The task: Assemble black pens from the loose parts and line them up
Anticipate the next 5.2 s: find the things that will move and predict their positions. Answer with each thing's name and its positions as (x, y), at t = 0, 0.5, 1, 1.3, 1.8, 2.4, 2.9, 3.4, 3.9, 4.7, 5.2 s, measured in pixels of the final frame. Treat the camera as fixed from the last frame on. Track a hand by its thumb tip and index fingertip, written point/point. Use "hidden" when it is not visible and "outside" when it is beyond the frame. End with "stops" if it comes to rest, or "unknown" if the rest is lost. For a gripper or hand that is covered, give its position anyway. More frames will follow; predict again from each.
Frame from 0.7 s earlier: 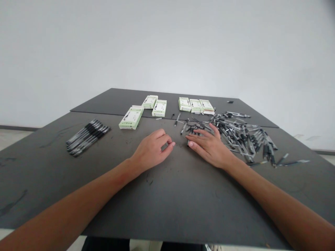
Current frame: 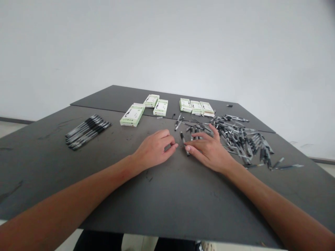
pen barrel with black grip: (185, 144) (179, 146) (176, 145) (175, 137) (175, 140) (182, 144) (181, 146) (178, 145) (179, 148) (179, 157) (177, 162)
thin black ink refill: hidden hidden hidden hidden hidden hidden hidden (191, 122) (204, 118) (228, 115) (226, 125)
left hand: (175, 144)/(172, 147) (176, 149)/(174, 149) (177, 147)/(173, 150) (179, 138)/(173, 148) (175, 136)/(167, 147) (179, 142)/(171, 152) (179, 143)/(170, 152) (178, 141)/(169, 151) (181, 146)/(171, 155) (187, 158)/(182, 164) (189, 162)/(185, 168)
right hand: (188, 148)/(183, 148) (181, 157)/(182, 158) (183, 152)/(180, 149) (179, 151)/(181, 148) (190, 124)/(189, 123) (188, 124)/(189, 124) (188, 124)/(189, 124) (198, 124)/(196, 125) (198, 118)/(195, 113) (226, 112)/(207, 127) (225, 122)/(208, 144)

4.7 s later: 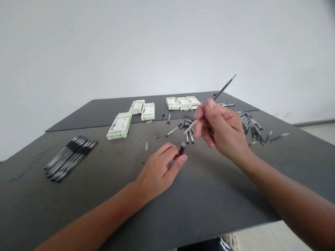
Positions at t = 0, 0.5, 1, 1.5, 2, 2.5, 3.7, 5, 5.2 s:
thin black ink refill: (210, 103) (210, 114) (212, 112) (207, 114) (188, 133) hidden hidden hidden hidden
right hand: (206, 101)/(194, 120) (208, 111)/(198, 138) (208, 112)/(198, 137) (202, 116)/(195, 139) (180, 137)/(182, 153) (219, 95)/(203, 115) (192, 123)/(191, 122) (218, 127)/(217, 126) (221, 129)/(220, 128)

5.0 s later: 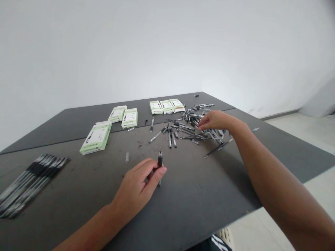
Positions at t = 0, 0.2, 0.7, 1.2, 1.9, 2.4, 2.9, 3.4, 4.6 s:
right hand: (199, 129)/(199, 128) (202, 131)/(201, 129) (194, 126)/(191, 126) (190, 120)/(190, 120) (188, 121)/(189, 119) (190, 122)/(189, 120) (188, 123)/(188, 123) (188, 122)/(189, 122) (150, 146)/(146, 142)

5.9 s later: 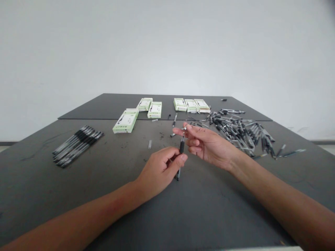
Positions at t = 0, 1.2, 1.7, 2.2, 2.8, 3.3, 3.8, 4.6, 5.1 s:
pen barrel with black grip: (180, 158) (180, 160) (179, 158) (179, 156) (181, 156) (180, 156) (181, 155) (188, 167) (189, 168)
silver pen tip cone: (184, 129) (184, 133) (183, 138) (182, 134) (181, 136) (181, 135) (182, 135) (197, 146) (198, 148)
left hand: (185, 156)/(180, 167) (184, 155)/(181, 167) (184, 155)/(180, 167) (183, 153)/(181, 165) (185, 155)/(185, 167) (184, 154)/(185, 167) (185, 156)/(186, 168) (194, 167)/(192, 180) (193, 168)/(191, 181)
right hand: (186, 126)/(183, 130) (185, 131)/(178, 134) (184, 133)/(178, 139) (185, 131)/(173, 133) (181, 137)/(172, 136) (182, 136)/(170, 139) (184, 135)/(173, 138) (181, 135)/(177, 131) (203, 123)/(204, 121)

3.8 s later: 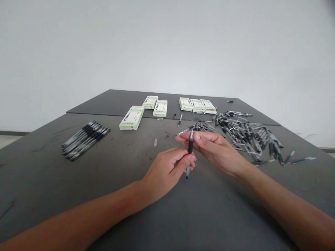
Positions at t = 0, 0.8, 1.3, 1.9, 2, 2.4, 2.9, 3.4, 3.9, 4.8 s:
pen barrel with black grip: (189, 156) (196, 168) (196, 169) (193, 166) (191, 165) (190, 165) (190, 166) (183, 151) (186, 154) (190, 160)
silver pen tip cone: (191, 136) (205, 148) (206, 149) (198, 146) (195, 144) (193, 144) (195, 145) (192, 136) (201, 144) hidden
clear pen cap with black clip: hidden hidden hidden hidden hidden hidden hidden (205, 131) (212, 140) (207, 152)
left hand: (193, 156)/(193, 169) (201, 168)/(198, 181) (201, 169)/(198, 182) (197, 165)/(194, 175) (196, 163)/(193, 173) (193, 163)/(191, 173) (195, 163)/(192, 172) (188, 150)/(190, 155) (190, 154)/(194, 158) (193, 160)/(196, 166)
right hand: (194, 136)/(181, 138) (187, 136)/(182, 131) (210, 124)/(210, 123) (219, 132)/(218, 131) (218, 133)/(217, 132) (205, 134)/(203, 132) (203, 137)/(201, 133) (208, 137)/(197, 132) (216, 144)/(204, 138) (206, 147)/(200, 151)

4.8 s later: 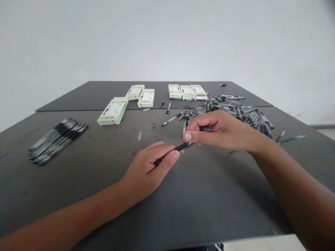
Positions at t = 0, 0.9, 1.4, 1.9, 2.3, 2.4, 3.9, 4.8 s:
pen barrel with black grip: (172, 153) (176, 156) (140, 118) (59, 150) hidden hidden hidden hidden
clear pen cap with black clip: (191, 143) (195, 147) (151, 101) (79, 140) hidden hidden hidden hidden
left hand: (176, 153)/(181, 159) (179, 157)/(181, 166) (139, 121)/(145, 116) (70, 149)/(67, 145) unknown
right hand: (185, 138)/(182, 142) (194, 103)/(155, 113) (239, 85)/(200, 97) (216, 90)/(196, 101) unknown

